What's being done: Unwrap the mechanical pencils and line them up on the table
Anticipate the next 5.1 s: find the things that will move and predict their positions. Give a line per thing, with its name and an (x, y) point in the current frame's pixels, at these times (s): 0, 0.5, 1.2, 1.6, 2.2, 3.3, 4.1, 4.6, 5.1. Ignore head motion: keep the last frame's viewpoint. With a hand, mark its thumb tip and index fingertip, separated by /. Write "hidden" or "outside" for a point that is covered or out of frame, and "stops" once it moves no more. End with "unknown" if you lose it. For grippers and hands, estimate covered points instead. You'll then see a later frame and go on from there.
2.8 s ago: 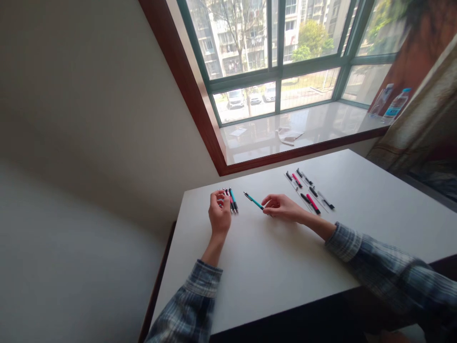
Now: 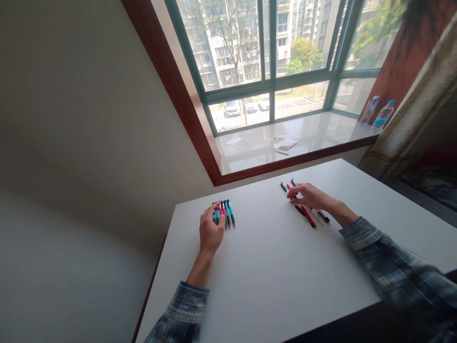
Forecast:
black pencil grip: (298, 209) (298, 209) (298, 209) (298, 209) (298, 209) (285, 201) (273, 206) (270, 206) (270, 203)
small silver pencil tip: hidden (275, 209) (265, 210) (267, 211) (267, 210) (266, 207) stops
left hand: (221, 214)/(222, 204) (268, 220)/(269, 211) (268, 211)/(266, 211) (269, 214)/(268, 212) (268, 212)/(268, 211) (269, 209)/(267, 206) (268, 206)/(264, 208) (270, 208)/(267, 210) (267, 207)/(263, 207)
right hand: (293, 200)/(290, 200) (277, 211)/(276, 207) (281, 193)/(282, 193) (289, 183)/(288, 183) (289, 190)/(289, 192) (282, 198)/(280, 196) (270, 200)/(271, 201) (269, 203)/(270, 203) (270, 205)/(268, 200)

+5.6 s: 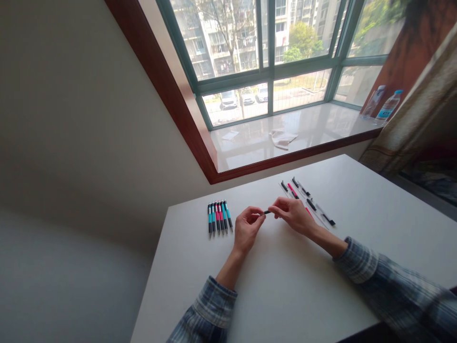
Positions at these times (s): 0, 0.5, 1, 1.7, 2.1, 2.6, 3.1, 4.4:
pink pencil barrel: (308, 212) (308, 212) (308, 212) (308, 212) (308, 212) (308, 212) (311, 222) (283, 224)
black pencil grip: (268, 212) (266, 210) (267, 211) (269, 212) (269, 217) (272, 235) stops
left hand: (267, 215)/(263, 214) (265, 214)/(261, 214) (266, 215)/(262, 214) (267, 214)/(264, 213) (269, 215)/(268, 209) (273, 221)/(272, 217) (270, 221)/(272, 219) (282, 226)/(279, 215)
right hand: (269, 209)/(272, 213) (270, 208)/(270, 205) (270, 209)/(272, 212) (270, 211)/(276, 222) (265, 222)/(272, 230) (292, 203)/(291, 205) (311, 219)/(311, 221) (279, 216)/(279, 213)

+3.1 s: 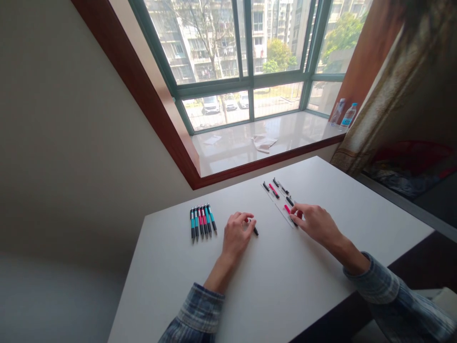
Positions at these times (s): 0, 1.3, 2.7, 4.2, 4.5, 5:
pink pencil barrel: (291, 215) (263, 217) (249, 218) (244, 220) (245, 219) (236, 222)
left hand: (255, 220)/(256, 219) (266, 223)/(262, 213) (258, 221)/(256, 215) (254, 221)/(253, 218) (251, 221)/(251, 217) (245, 220)/(246, 222)
right hand: (292, 215)/(293, 217) (263, 214)/(262, 211) (264, 189)/(263, 188) (276, 198)/(274, 199) (291, 214)/(287, 213) (290, 217)/(286, 219)

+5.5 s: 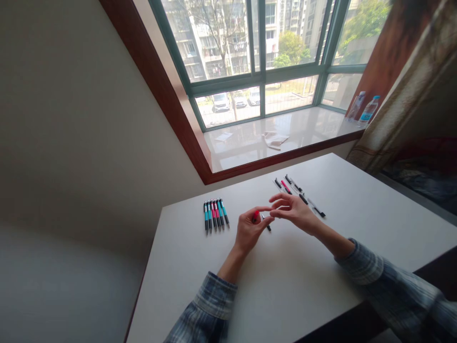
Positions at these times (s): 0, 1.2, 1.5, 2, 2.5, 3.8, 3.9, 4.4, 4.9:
pink pencil barrel: (256, 216) (244, 213) (243, 212) (239, 210) (241, 210) (244, 207) (246, 204) (249, 209) (248, 214)
thin pencil refill: hidden (286, 213) (278, 209) (264, 199) (263, 202) (262, 202) (266, 200) (251, 188) (247, 192)
left hand: (275, 217)/(273, 211) (259, 207)/(257, 206) (256, 206)/(255, 206) (254, 203)/(249, 202) (254, 203)/(248, 200) (254, 203)/(253, 198) (250, 203)/(256, 201) (251, 209)/(256, 215) (249, 212)/(252, 220)
right hand: (271, 214)/(271, 203) (298, 217)/(289, 212) (289, 213)/(282, 213) (275, 199)/(267, 199) (274, 201)/(267, 201) (270, 207)/(266, 206) (271, 205)/(268, 203) (251, 194)/(252, 192) (247, 199)/(248, 199)

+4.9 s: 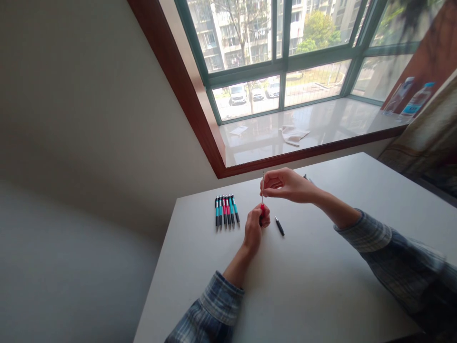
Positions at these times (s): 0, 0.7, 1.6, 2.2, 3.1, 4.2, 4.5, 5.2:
black pencil grip: (280, 228) (280, 228) (280, 228) (280, 228) (273, 181) (266, 193) (264, 200) (265, 203)
thin pencil refill: (264, 187) (258, 195) (260, 195) (260, 195) (263, 200) (265, 203) hidden hidden
small silver pencil tip: (276, 219) (276, 219) (276, 219) (277, 203) (279, 172) (267, 184) (265, 191) (267, 193)
right hand: (263, 195)/(265, 194) (263, 202)/(260, 201) (262, 201)/(265, 204) (280, 218)/(272, 214) (277, 182)/(271, 178) (268, 194)/(262, 191) (267, 200)/(261, 197) (266, 203)/(264, 200)

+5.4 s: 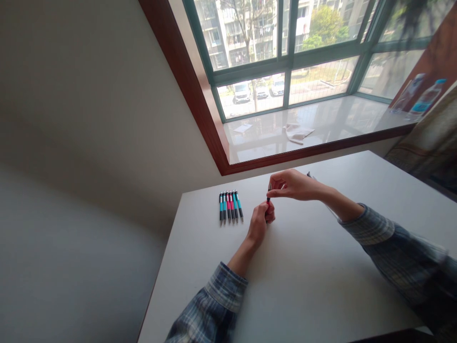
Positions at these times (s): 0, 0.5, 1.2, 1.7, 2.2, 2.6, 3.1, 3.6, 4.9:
pink pencil barrel: (268, 207) (268, 207) (268, 208) (267, 208) (267, 208) (268, 208) (268, 208) (268, 209) (274, 186)
black pencil grip: (268, 198) (268, 196) (269, 196) (268, 197) (268, 197) (270, 196) (269, 197) (268, 196) (281, 169)
small silver pencil tip: (270, 188) (269, 188) (270, 188) (270, 188) (270, 188) (272, 189) (271, 189) (270, 188) (284, 161)
left hand: (269, 203)/(269, 214) (269, 203)/(270, 213) (269, 203)/(270, 214) (268, 203)/(269, 214) (268, 202)/(269, 214) (269, 202)/(269, 214) (268, 202)/(269, 214) (268, 203)/(269, 214) (283, 210)/(267, 186)
right hand: (269, 198)/(271, 194) (270, 197)/(269, 193) (269, 199)/(270, 195) (270, 201)/(273, 196) (270, 201)/(271, 197) (270, 202)/(273, 198) (270, 201)/(273, 198) (270, 202)/(268, 197) (275, 169)/(276, 175)

